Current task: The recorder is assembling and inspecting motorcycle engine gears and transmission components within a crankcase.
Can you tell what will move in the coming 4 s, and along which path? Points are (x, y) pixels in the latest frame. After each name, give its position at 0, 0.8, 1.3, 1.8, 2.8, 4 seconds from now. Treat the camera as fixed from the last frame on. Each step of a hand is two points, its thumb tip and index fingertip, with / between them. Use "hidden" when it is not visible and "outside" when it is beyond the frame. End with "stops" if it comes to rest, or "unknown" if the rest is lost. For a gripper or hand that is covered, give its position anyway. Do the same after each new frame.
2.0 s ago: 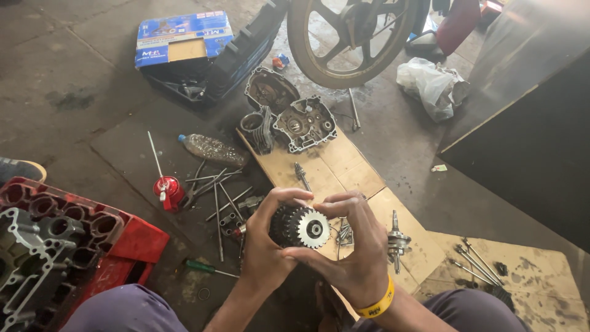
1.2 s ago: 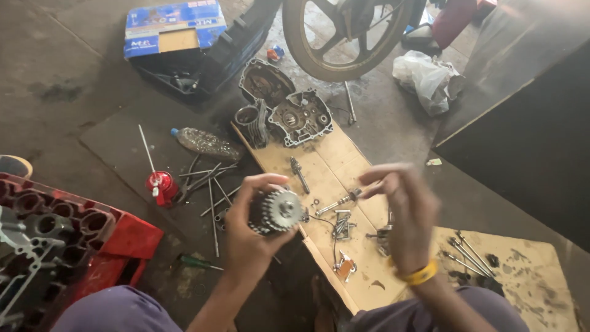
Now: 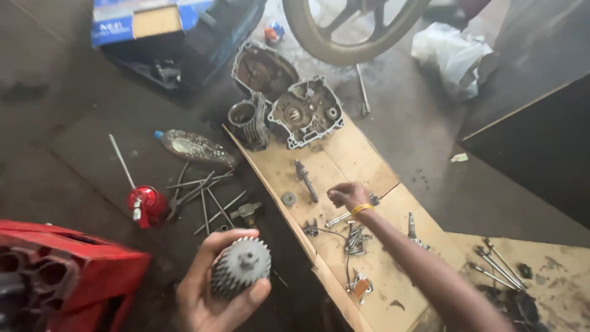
stacked steel gear cluster: (242, 267) outside outside outside outside (354, 187)
small metal washer: (330, 196) outside outside outside outside hidden
left hand: (265, 284)/(249, 236) outside outside outside outside/(322, 231) (279, 258)/(278, 230)
right hand: (332, 192)/(333, 187) outside/(405, 321) outside outside (389, 330)/(342, 279) (347, 205)/(354, 176)

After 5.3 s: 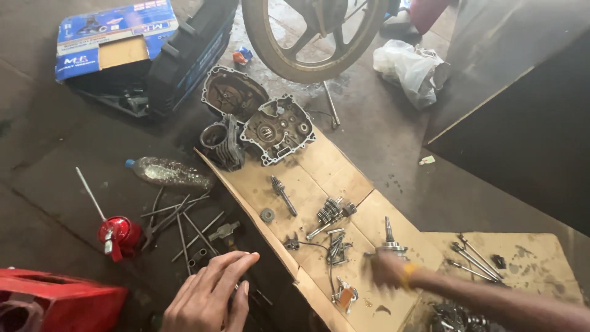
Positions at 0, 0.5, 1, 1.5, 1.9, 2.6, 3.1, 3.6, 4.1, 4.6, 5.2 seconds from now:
long transmission shaft with small gears: (283, 196) (283, 196) (279, 191) (280, 270) (280, 303) outside outside outside outside outside outside
left hand: (239, 285)/(248, 254) (229, 290)/(238, 254) (229, 288)/(236, 264) (284, 294)/(269, 243) (281, 316)/(271, 293) outside outside outside outside outside outside
right hand: (374, 286)/(376, 278) (322, 205)/(320, 201) (281, 202)/(289, 200) (301, 259)/(312, 265) (344, 248)/(318, 240) outside/(371, 319) outside/(357, 320) outside/(353, 315) outside/(393, 293) (383, 287)/(352, 264) (394, 300)/(392, 285)

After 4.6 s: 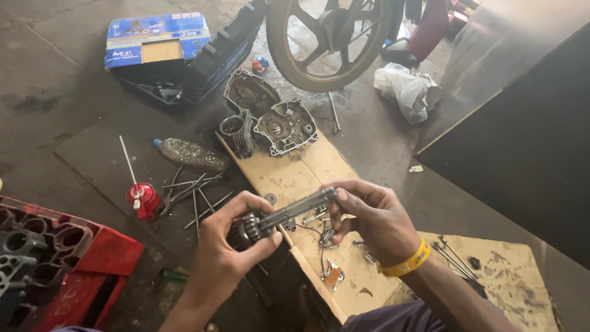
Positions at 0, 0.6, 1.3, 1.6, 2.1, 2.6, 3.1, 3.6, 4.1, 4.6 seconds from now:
long transmission shaft with small gears: (281, 216) (287, 225) (281, 217) (277, 213) (269, 209) (275, 202) (278, 194) (279, 192) (281, 192) (285, 195)
left hand: (277, 236)/(270, 220) (282, 243)/(274, 227) (276, 235)/(272, 220) (269, 230)/(267, 214) (265, 222)/(261, 206) (268, 218)/(267, 202) (276, 204)/(274, 190) (275, 200)/(275, 191) (277, 202)/(275, 190) (280, 199)/(286, 181)
right hand: (342, 196)/(324, 187) (347, 200)/(347, 192) (328, 212)/(334, 199) (312, 211)/(311, 196) (290, 212)/(296, 200) (289, 208)/(288, 189) (285, 204)/(288, 189) (288, 203)/(291, 187) (287, 204)/(292, 187) (286, 205)/(287, 187)

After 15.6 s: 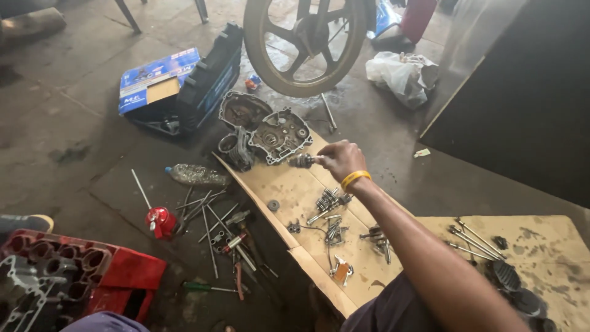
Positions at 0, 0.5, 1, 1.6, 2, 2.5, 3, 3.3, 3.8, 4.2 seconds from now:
long transmission shaft with small gears: (309, 160) (291, 156) (271, 169) (256, 182) (259, 188) (260, 184) (257, 187) (255, 187) (240, 170) (230, 167)
right hand: (316, 156)/(318, 152) (301, 155)/(301, 157) (279, 169)/(286, 164) (271, 183)/(270, 176) (266, 198)/(266, 179) (266, 197)/(267, 177) (265, 198)/(265, 179) (263, 196)/(264, 179) (381, 113)/(371, 107) (338, 193)/(325, 190)

